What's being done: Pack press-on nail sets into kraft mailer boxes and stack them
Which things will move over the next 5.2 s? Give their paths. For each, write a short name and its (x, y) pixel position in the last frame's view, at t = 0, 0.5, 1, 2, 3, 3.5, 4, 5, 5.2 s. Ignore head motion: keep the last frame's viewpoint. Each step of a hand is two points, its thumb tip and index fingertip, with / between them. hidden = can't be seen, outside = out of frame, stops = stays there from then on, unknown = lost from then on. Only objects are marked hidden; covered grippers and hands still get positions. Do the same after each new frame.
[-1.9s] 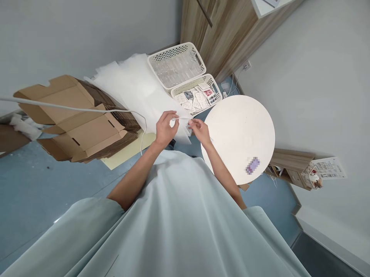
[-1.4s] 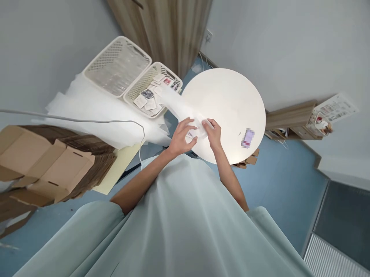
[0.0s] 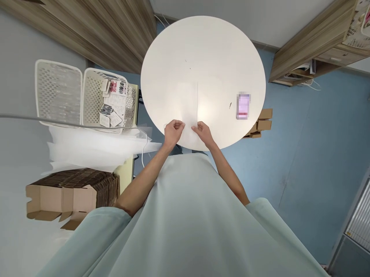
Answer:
white foam wrap sheet: (190, 114) (190, 116) (192, 118) (194, 122) (198, 123) (200, 125) (198, 123) (190, 122) (191, 123)
small press-on nail set: (165, 128) (165, 128) (165, 128) (169, 128) (189, 135) (194, 136) (193, 136) (186, 139) (187, 138)
left hand: (185, 124)/(183, 125) (189, 129)/(187, 129) (187, 126)/(185, 129) (172, 130)/(171, 124) (186, 140)/(191, 130) (189, 140)/(194, 130) (190, 141)/(193, 128) (184, 134)/(185, 134) (184, 133)/(185, 135)
right hand: (190, 125)/(195, 128) (191, 126)/(194, 130) (194, 127)/(199, 128) (207, 122)/(208, 123) (211, 129)/(214, 126) (209, 138)/(211, 136) (199, 137)/(199, 139) (191, 137)/(192, 138) (195, 136)/(197, 135)

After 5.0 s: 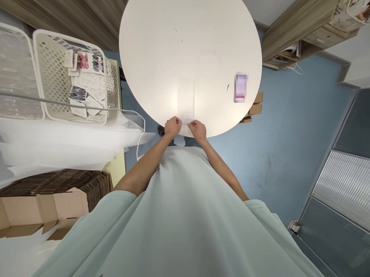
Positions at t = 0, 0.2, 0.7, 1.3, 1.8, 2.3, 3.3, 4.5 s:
left hand: (180, 120)/(181, 121) (180, 120)/(180, 122) (185, 123)/(184, 115) (184, 130)/(188, 118) (187, 131)/(190, 121) (187, 122)/(184, 117) (181, 117)/(177, 104) (184, 119)/(181, 117)
right hand: (189, 123)/(190, 125) (192, 122)/(194, 121) (190, 122)/(192, 122) (190, 121)/(192, 122) (198, 126)/(189, 119) (192, 119)/(190, 116) (189, 112)/(188, 106) (191, 117)/(190, 114)

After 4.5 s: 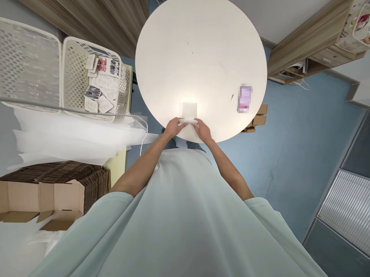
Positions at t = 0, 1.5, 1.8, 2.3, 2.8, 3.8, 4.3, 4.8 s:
white foam wrap sheet: (189, 115) (186, 113) (191, 112) (196, 113) (167, 116) (162, 116) stops
kraft mailer box: (38, 202) (38, 202) (38, 202) (38, 202) (38, 202) (38, 202) (38, 202) (45, 199)
left hand: (187, 123)/(184, 122) (180, 123)/(176, 115) (193, 119)/(189, 113) (195, 121)/(192, 113) (166, 124)/(164, 114) (165, 138)/(167, 132) (128, 150)/(128, 141) (77, 192)/(64, 187)
right hand: (193, 123)/(193, 119) (186, 121)/(189, 118) (195, 117)/(194, 119) (201, 119)/(201, 113) (173, 120)/(173, 114) (191, 130)/(190, 131) (164, 143)/(162, 142) (99, 184)/(102, 181)

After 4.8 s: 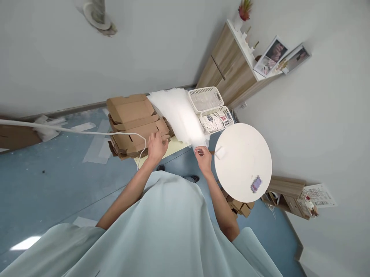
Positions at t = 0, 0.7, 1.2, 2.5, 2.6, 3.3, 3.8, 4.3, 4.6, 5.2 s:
kraft mailer box: (136, 123) (137, 123) (138, 123) (244, 159) (244, 161) (235, 169) stops
left hand: (166, 139)/(164, 131) (157, 137)/(160, 138) (156, 140)/(162, 137) (236, 176)/(241, 179) (237, 178)/(240, 181) (225, 172)/(229, 170) (224, 169)/(225, 170) (223, 171)/(225, 171) (226, 169)/(226, 163) (226, 169)/(228, 166)
right hand: (196, 150)/(195, 150) (169, 141)/(166, 141) (165, 145)/(164, 144) (255, 179)/(253, 178) (253, 181)/(251, 180) (245, 183)/(245, 182) (241, 172)/(243, 170) (240, 171)/(243, 168) (233, 178)/(242, 171) (233, 180)/(241, 172)

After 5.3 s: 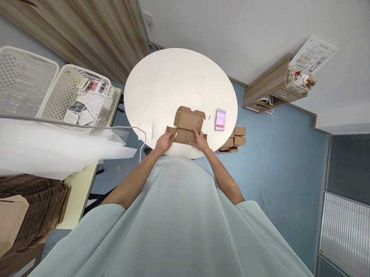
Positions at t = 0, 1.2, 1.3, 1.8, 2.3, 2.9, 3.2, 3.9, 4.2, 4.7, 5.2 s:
white foam wrap sheet: (146, 132) (146, 132) (146, 132) (146, 132) (146, 132) (146, 132) (146, 132) (146, 132) (147, 131) (150, 132) (160, 132)
left hand: (172, 139)/(175, 132) (174, 141)/(174, 138) (174, 141)/(174, 138) (174, 141)/(174, 138) (174, 142)/(173, 139) (174, 143)/(174, 141) (174, 144)/(173, 142) (174, 139)/(172, 139) (160, 133)/(155, 130) (151, 133)/(142, 130) (157, 132)/(151, 131)
right hand: (190, 143)/(194, 127) (189, 144)/(192, 129) (188, 144)/(192, 129) (203, 141)/(204, 142) (199, 143)/(198, 142) (193, 141)/(195, 143) (195, 140)/(197, 142) (194, 137)/(196, 140) (195, 137)/(196, 140) (184, 137)/(184, 141) (184, 138)/(184, 140)

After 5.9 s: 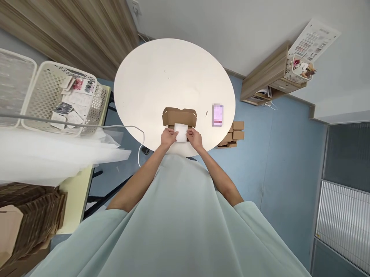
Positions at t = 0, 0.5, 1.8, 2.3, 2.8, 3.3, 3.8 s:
kraft mailer box: (179, 123) (179, 123) (180, 122) (180, 128) (180, 133) (180, 136) (180, 137)
left hand: (178, 132)/(174, 132) (175, 135)/(175, 132) (170, 118)/(162, 104) (169, 130)/(168, 121) (169, 145)/(171, 136) (170, 145)/(171, 142) (167, 143)/(169, 142)
right hand: (187, 134)/(186, 133) (186, 136)/(184, 130) (188, 114)/(194, 108) (192, 130)/(192, 122) (192, 144)/(190, 139) stops

